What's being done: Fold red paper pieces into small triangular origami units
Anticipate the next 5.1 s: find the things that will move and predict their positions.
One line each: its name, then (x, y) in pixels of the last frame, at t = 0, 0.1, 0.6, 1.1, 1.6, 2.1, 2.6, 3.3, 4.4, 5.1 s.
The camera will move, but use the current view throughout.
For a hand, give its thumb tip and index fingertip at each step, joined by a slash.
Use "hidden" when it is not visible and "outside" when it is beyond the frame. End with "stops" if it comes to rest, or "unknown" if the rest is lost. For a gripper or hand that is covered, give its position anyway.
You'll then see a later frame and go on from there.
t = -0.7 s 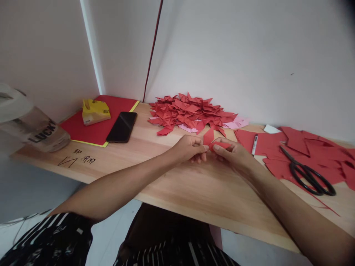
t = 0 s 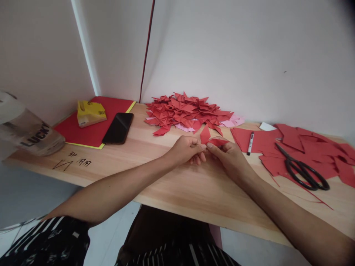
left hand: (207, 147)/(204, 153) (208, 149)/(205, 156) (202, 145)/(205, 142) (206, 148)/(211, 151) (205, 148)/(207, 149) (208, 147)/(202, 147) (205, 146)/(198, 145) (211, 146)/(204, 154) (211, 145)/(202, 152) (209, 143)/(200, 151)
right hand: (205, 145)/(209, 152) (208, 142)/(211, 149) (210, 142)/(210, 149) (208, 145)/(210, 151) (207, 149)/(207, 151) (207, 148)/(208, 151) (203, 149)/(205, 155) (208, 149)/(206, 153) (206, 152)/(206, 158) (206, 153)/(211, 157)

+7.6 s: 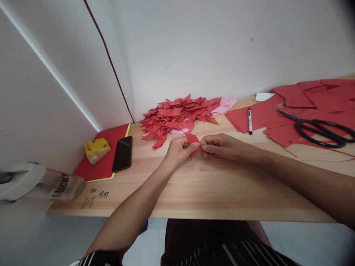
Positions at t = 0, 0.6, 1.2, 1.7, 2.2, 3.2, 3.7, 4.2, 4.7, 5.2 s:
small folded red paper piece: (194, 143) (195, 143) (194, 146) (195, 145) (194, 149) (195, 143) (195, 143) (194, 145) (193, 148) (193, 151)

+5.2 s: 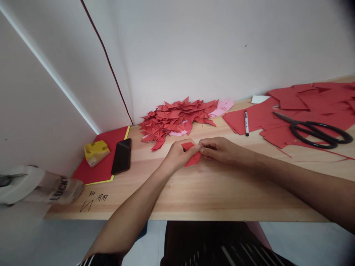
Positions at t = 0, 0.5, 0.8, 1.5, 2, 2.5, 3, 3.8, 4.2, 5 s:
small folded red paper piece: (192, 153) (193, 151) (192, 150) (193, 145) (196, 141) (195, 142) (194, 148) (198, 141) (200, 142) (202, 144)
left hand: (202, 146)/(194, 154) (201, 145)/(194, 154) (202, 148)/(195, 155) (205, 148)/(197, 156) (202, 147)/(195, 153) (203, 148)/(196, 156) (203, 146)/(198, 150) (196, 143)/(194, 143) (190, 142)/(197, 144) (199, 145)/(195, 140)
right hand: (199, 152)/(209, 156) (199, 149)/(209, 155) (199, 148)/(208, 154) (200, 145)/(206, 152) (200, 150)/(206, 155) (200, 153)/(204, 158) (203, 155)/(210, 160) (200, 144)/(197, 142) (202, 143)/(200, 136) (203, 140)/(203, 140)

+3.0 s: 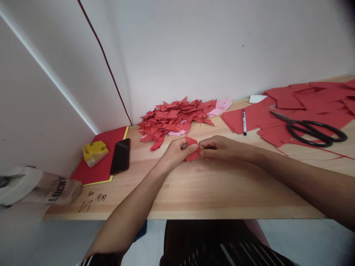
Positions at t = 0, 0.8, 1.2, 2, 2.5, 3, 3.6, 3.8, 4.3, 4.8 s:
small folded red paper piece: (192, 148) (196, 141) (198, 141) (200, 143) (199, 145) (200, 146) (200, 147) (200, 146) (199, 145) (195, 140)
left hand: (201, 145)/(197, 150) (195, 143)/(192, 142) (188, 141)/(195, 143) (197, 144)/(193, 139) (192, 144)/(194, 141) (197, 144)/(192, 140) (194, 146)/(197, 147) (194, 144)/(194, 144) (195, 143)/(195, 145) (192, 141)/(193, 143)
right hand: (201, 154)/(209, 159) (198, 143)/(195, 142) (200, 143)/(198, 135) (201, 140)/(201, 140) (200, 140)/(200, 142) (202, 142)/(197, 143) (201, 144)/(201, 149) (202, 142)/(201, 146) (201, 140)/(201, 144) (203, 139)/(201, 141)

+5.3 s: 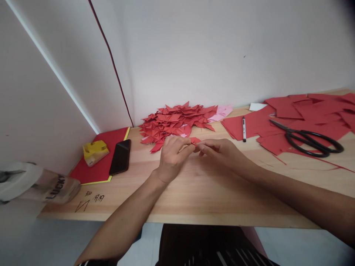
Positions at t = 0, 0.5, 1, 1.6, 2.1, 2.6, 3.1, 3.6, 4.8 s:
left hand: (192, 148)/(195, 149) (198, 154)/(203, 154) (200, 157)/(206, 156) (197, 147)/(199, 146) (195, 145)/(195, 148) (195, 144)/(197, 146) (194, 144)/(187, 139) (200, 145)/(196, 147) (196, 147)/(195, 152)
right hand: (199, 146)/(199, 155) (199, 145)/(201, 153) (202, 143)/(203, 148) (201, 140)/(203, 146) (201, 142)/(202, 148) (198, 147)/(197, 148) (198, 148)/(198, 150) (199, 146)/(203, 148) (198, 146)/(200, 147)

